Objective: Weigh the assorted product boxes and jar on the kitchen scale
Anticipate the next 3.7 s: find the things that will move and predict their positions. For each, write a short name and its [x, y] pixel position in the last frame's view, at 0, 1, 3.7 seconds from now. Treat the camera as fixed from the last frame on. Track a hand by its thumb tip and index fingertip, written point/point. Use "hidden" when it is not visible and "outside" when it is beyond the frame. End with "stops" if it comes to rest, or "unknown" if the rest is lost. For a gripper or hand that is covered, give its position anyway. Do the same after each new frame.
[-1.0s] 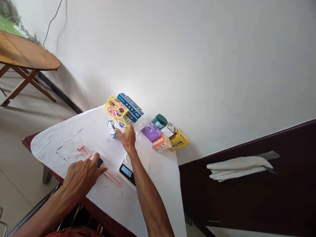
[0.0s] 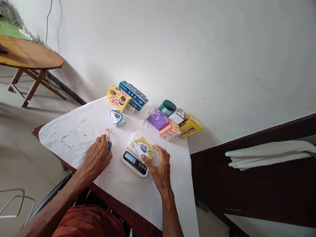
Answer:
pink smartwatch: [109, 145] [124, 179] [116, 215]
white and yellow soap box: [144, 149] [180, 143] [174, 143]
white and blue soap box: [118, 118] [118, 118] [145, 151]
left hand: [107, 149]/[106, 141] [115, 175]/[134, 182] [107, 207]/[122, 203]
right hand: [143, 155]/[152, 146] [175, 142]/[182, 144] [141, 155]/[149, 145]

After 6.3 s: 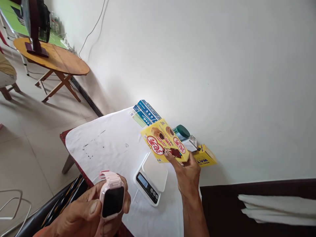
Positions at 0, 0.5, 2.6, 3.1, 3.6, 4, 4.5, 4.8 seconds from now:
pink smartwatch: [113, 201] [132, 224] hidden hidden [116, 202] outside outside outside
yellow chocolate snack box: [164, 142] [174, 170] [173, 154] stops
blue toothpaste box: [149, 111] [149, 111] [150, 112] [148, 109] [155, 139] [155, 168] [159, 173] [158, 172]
left hand: [97, 204]/[123, 189] outside/[136, 215] unknown
right hand: [166, 152]/[175, 145] [172, 180]/[179, 172] [157, 124]/[164, 119] [150, 114]/[154, 113] [158, 147]/[164, 143] [158, 178]/[164, 171] [163, 184]/[172, 174] [162, 180]/[170, 171]

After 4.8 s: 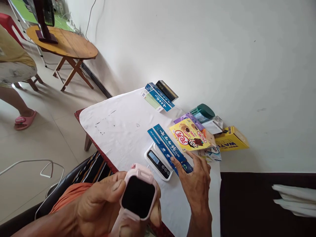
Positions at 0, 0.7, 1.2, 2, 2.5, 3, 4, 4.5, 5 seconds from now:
pink smartwatch: [138, 196] [173, 228] [167, 205] [135, 169] [124, 158] [124, 158] [118, 134] hidden hidden
blue toothpaste box: [170, 149] [171, 149] [176, 147] [164, 141] [195, 146] [212, 185] [223, 200] stops
blue toothpaste box: [159, 97] [159, 97] [159, 97] [159, 97] [159, 97] [159, 97] [159, 97] [156, 91] [156, 91]
left hand: [124, 181]/[151, 198] [143, 212]/[188, 212] [153, 196]/[182, 204] [116, 156]/[153, 168] [115, 148]/[128, 148] [117, 151]/[129, 149] [111, 129]/[122, 131] unknown
right hand: [174, 157]/[184, 149] [171, 158]/[179, 149] [172, 157]/[180, 149] [169, 156]/[179, 149] [182, 162]/[191, 155] [209, 195]/[217, 202] [172, 140]/[174, 149] [159, 98]/[164, 95] [160, 99]/[165, 96]

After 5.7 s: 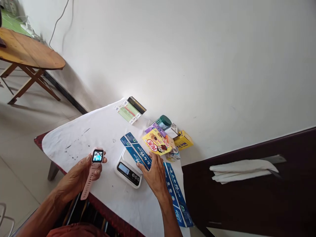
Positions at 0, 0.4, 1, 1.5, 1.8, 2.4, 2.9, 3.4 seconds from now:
blue toothpaste box: [137, 151] [139, 151] [191, 186] [184, 184] [156, 151] stops
light green and white box: [126, 115] [126, 115] [126, 115] [126, 115] [126, 115] [124, 114] [125, 118] [140, 156]
right hand: [140, 160]/[148, 152] [137, 159]/[142, 150] [187, 191]/[196, 189] [182, 187]/[196, 186] [154, 148]/[158, 142] [127, 119]/[130, 117] [128, 125]/[133, 123] [144, 165]/[149, 159]

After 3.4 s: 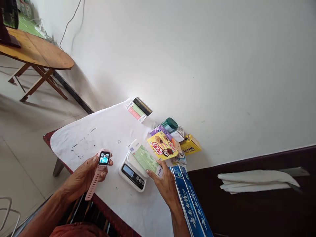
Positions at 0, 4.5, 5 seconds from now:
light green and white box: [146, 159] [197, 194] [197, 194]
right hand: [149, 169]/[155, 162] [139, 115]/[143, 112] [142, 106]/[148, 103]

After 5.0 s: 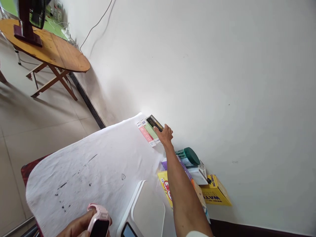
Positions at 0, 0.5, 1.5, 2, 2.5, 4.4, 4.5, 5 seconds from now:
pink smartwatch: hidden hidden [92, 232] outside outside outside outside outside
black and gold box: [156, 124] [158, 137] [146, 207] outside outside stops
light green and white box: [151, 130] [151, 130] [151, 130] [151, 130] [151, 130] [126, 144] [127, 144] [155, 208]
pink and white box: [146, 134] [146, 134] [146, 134] [146, 134] [146, 134] [116, 154] [116, 155] [120, 172]
right hand: [156, 128]/[163, 125] [159, 143]/[163, 140] [149, 227]/[157, 210] outside outside/[177, 228] [125, 155]/[131, 147] [124, 155]/[132, 148] [147, 220]/[159, 206]

